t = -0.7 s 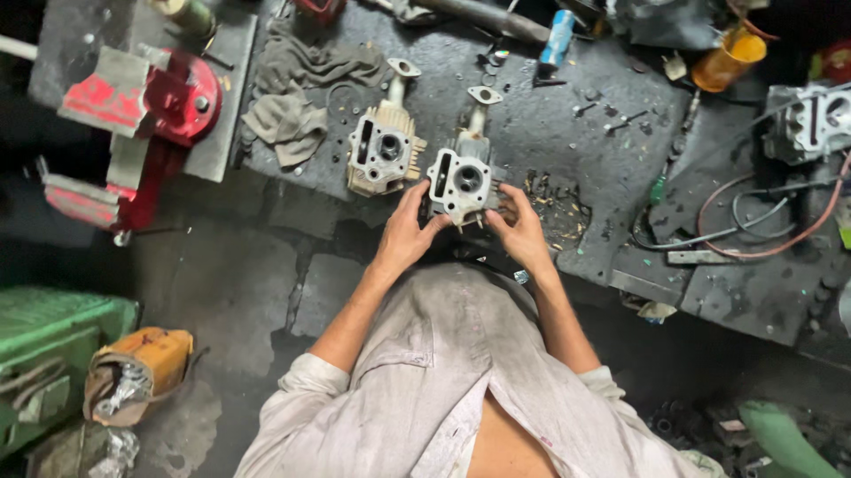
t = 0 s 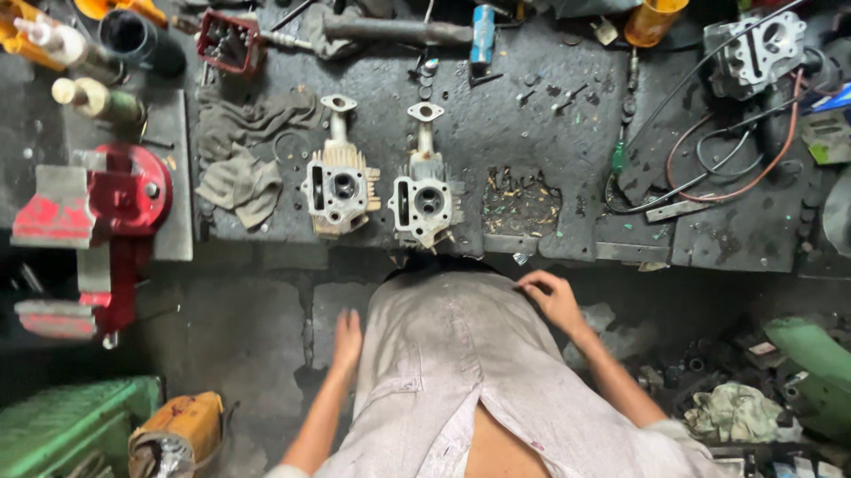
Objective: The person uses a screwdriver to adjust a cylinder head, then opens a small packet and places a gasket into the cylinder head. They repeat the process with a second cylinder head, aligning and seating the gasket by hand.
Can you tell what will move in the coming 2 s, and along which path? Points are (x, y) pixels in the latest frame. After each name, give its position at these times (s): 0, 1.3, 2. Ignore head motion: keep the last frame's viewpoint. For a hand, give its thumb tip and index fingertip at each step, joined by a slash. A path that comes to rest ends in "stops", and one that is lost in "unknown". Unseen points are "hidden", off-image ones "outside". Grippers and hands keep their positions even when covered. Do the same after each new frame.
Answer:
left hand: (363, 301)/(362, 294) (372, 330)/(388, 327) (393, 291)/(410, 288)
right hand: (525, 289)/(519, 285) (555, 322)/(542, 330) (583, 222)/(568, 219)

